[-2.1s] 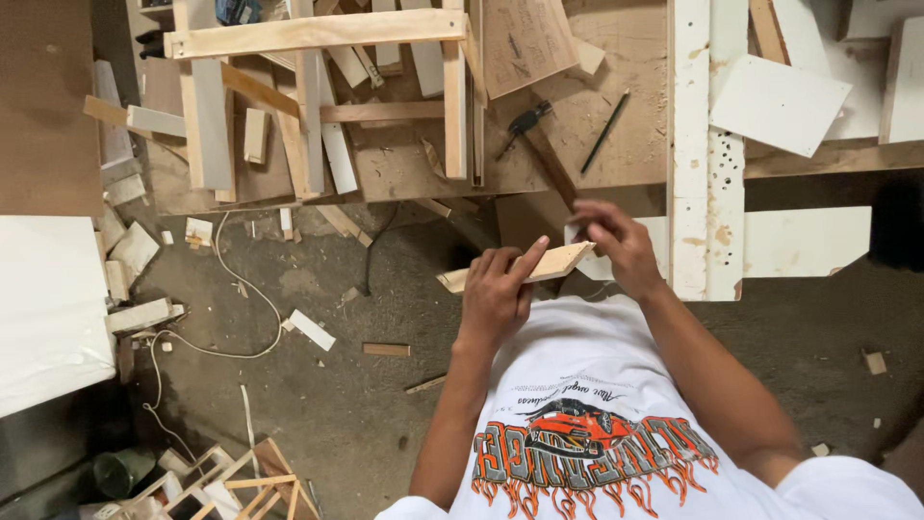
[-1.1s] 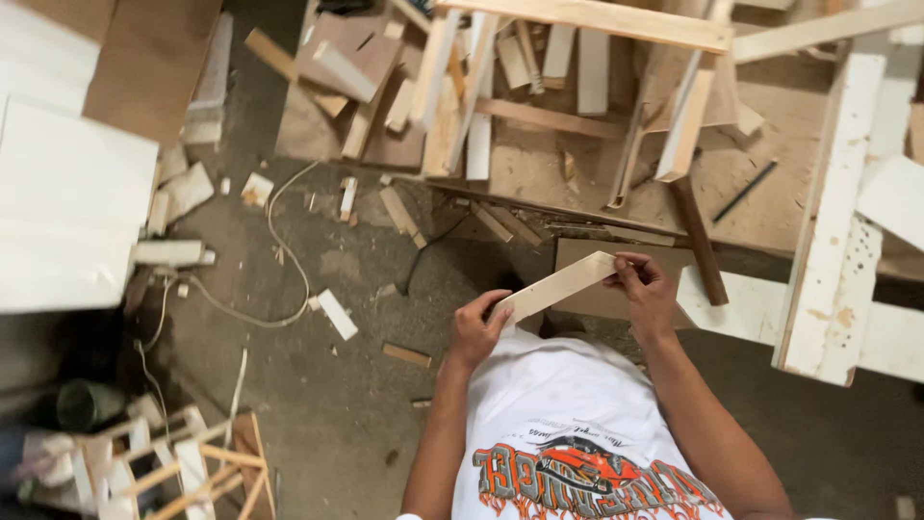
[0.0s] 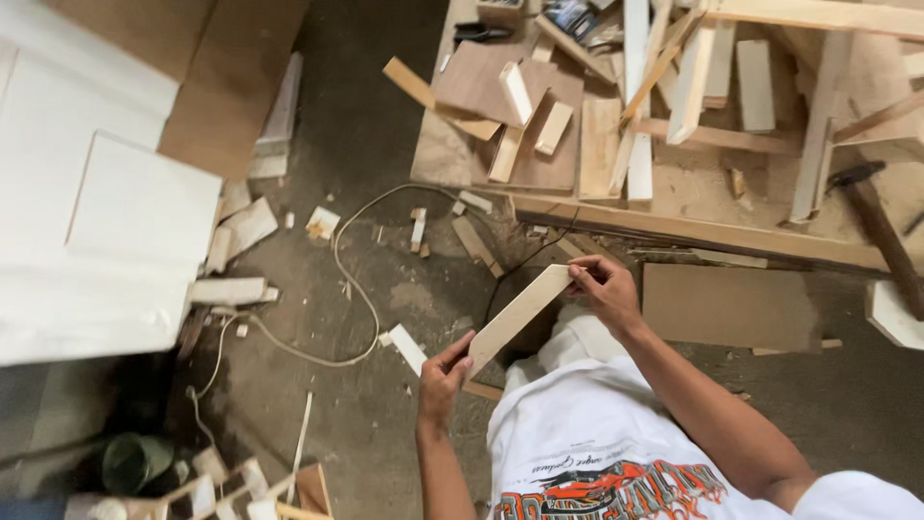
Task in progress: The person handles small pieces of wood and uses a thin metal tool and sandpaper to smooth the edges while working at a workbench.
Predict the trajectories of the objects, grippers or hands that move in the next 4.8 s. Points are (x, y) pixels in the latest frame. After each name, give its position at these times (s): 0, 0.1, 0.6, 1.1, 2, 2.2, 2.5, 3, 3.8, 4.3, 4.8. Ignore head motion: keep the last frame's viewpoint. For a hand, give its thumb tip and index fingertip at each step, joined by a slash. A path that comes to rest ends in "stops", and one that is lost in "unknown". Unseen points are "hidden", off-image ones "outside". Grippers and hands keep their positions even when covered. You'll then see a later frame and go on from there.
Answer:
pale wooden strip with angled ends: (517, 316) (514, 303) (574, 312) (571, 325) (284, 137) (300, 68) outside outside outside outside outside
left hand: (469, 359)/(472, 333) (469, 346)/(473, 321) (516, 336)/(536, 308) (572, 346)/(565, 309) (285, 158)/(275, 121) (297, 91)/(291, 54) outside outside outside outside outside
right hand: (573, 268)/(569, 266) (572, 254)/(568, 254) (646, 286)/(645, 281) (623, 308)/(619, 304) (400, 88)/(400, 85) (441, 40)/(443, 38) outside outside outside outside outside

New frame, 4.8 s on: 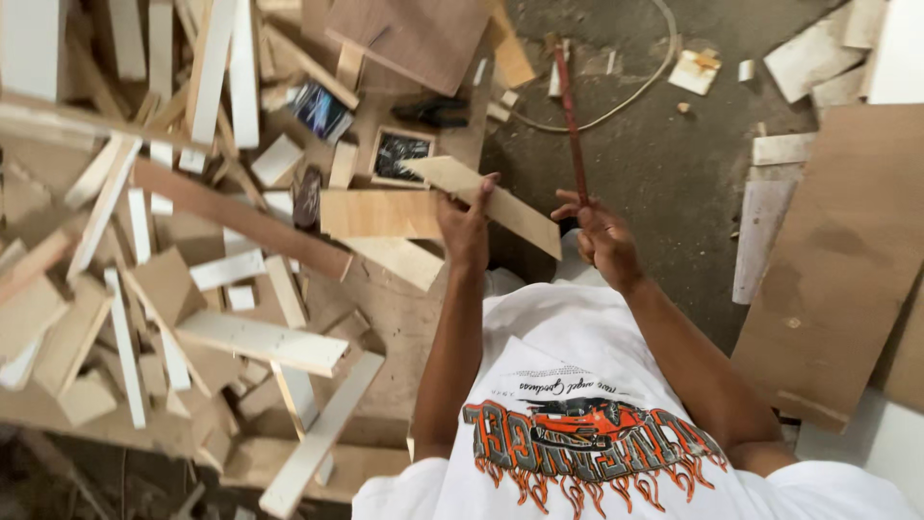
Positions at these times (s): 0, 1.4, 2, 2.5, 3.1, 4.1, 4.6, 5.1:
pale wooden strip with angled ends: (488, 201) outside outside outside outside outside stops
thin red hacksaw blade: (573, 133) hidden hidden outside outside outside outside outside
left hand: (488, 181)/(463, 170) outside outside outside outside outside outside outside
right hand: (588, 211)/(566, 199) outside outside outside outside outside outside outside

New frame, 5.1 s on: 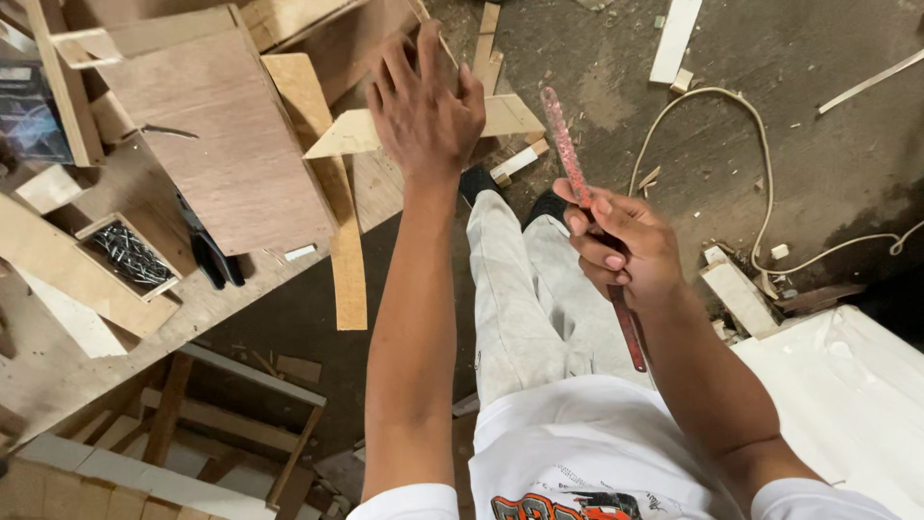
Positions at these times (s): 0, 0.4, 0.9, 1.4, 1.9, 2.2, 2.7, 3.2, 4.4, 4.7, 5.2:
thin red hacksaw blade: (593, 228) (596, 237) (575, 176) (528, 135) (528, 130) (528, 127) (532, 130) (538, 136) (542, 145) (538, 144) (550, 157)
left hand: (461, 71)/(427, 18) (442, 61)/(421, 26) (448, 63)/(423, 39) (453, 71)/(427, 47) (447, 72)/(425, 42) (446, 71)/(424, 37) (452, 78)/(421, 27) (444, 83)/(417, 17) (445, 79)/(424, 31) stops
right hand: (607, 199)/(563, 188) (608, 207)/(567, 202) (558, 141)/(538, 156) (512, 124)/(531, 145) (513, 121)/(534, 146) (513, 119)/(536, 144) (513, 122)/(539, 145) (521, 124)/(541, 151) (530, 134)/(533, 152) (525, 134)/(530, 148) (540, 149)/(541, 164)

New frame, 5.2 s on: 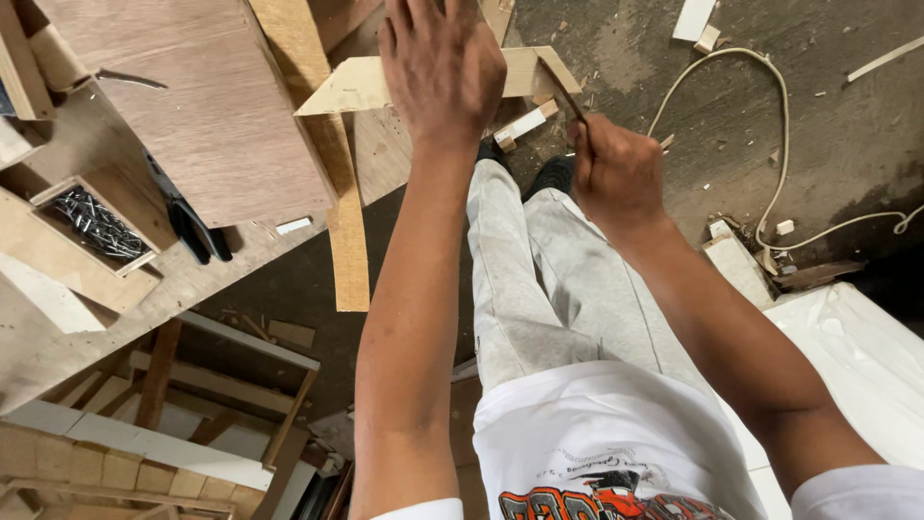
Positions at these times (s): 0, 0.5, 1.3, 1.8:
thin red hacksaw blade: (588, 130) (589, 134) (585, 126) (595, 148)
left hand: (472, 30)/outside (470, 36)/outside (471, 31)/(457, 1) (466, 34)/outside
right hand: (577, 120)/(576, 138) (578, 126)/(586, 143) (580, 120)/(583, 146) (584, 140)/(589, 169)

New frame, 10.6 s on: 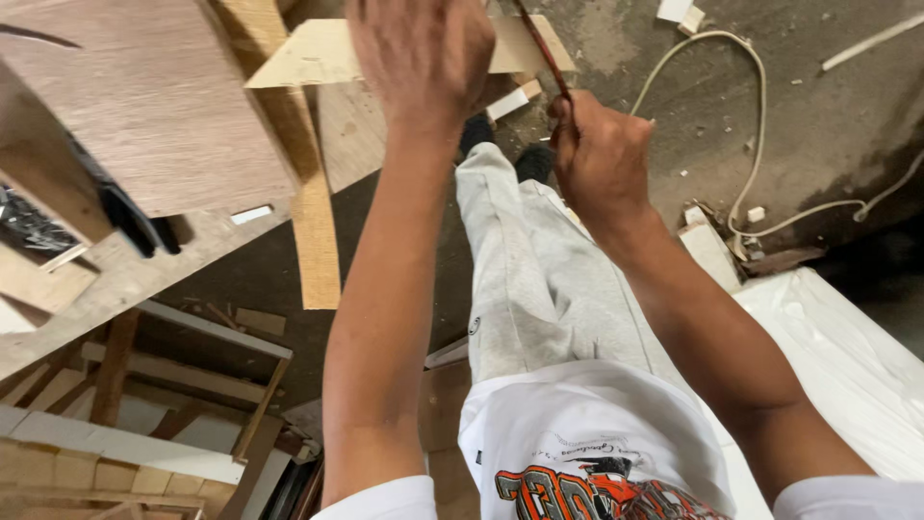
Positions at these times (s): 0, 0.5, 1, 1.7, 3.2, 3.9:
pale wooden strip with angled ends: (416, 49) (410, 47) (410, 46) (409, 44) (416, 86) (416, 86)
thin red hacksaw blade: (560, 87) (555, 76) (564, 96) (617, 171) (854, 292) (625, 268)
right hand: (557, 88)/(556, 113) (549, 84)/(552, 113) (562, 108)/(563, 130) (605, 175)/(592, 165) (898, 284)/(893, 244) (681, 317)/(670, 285)

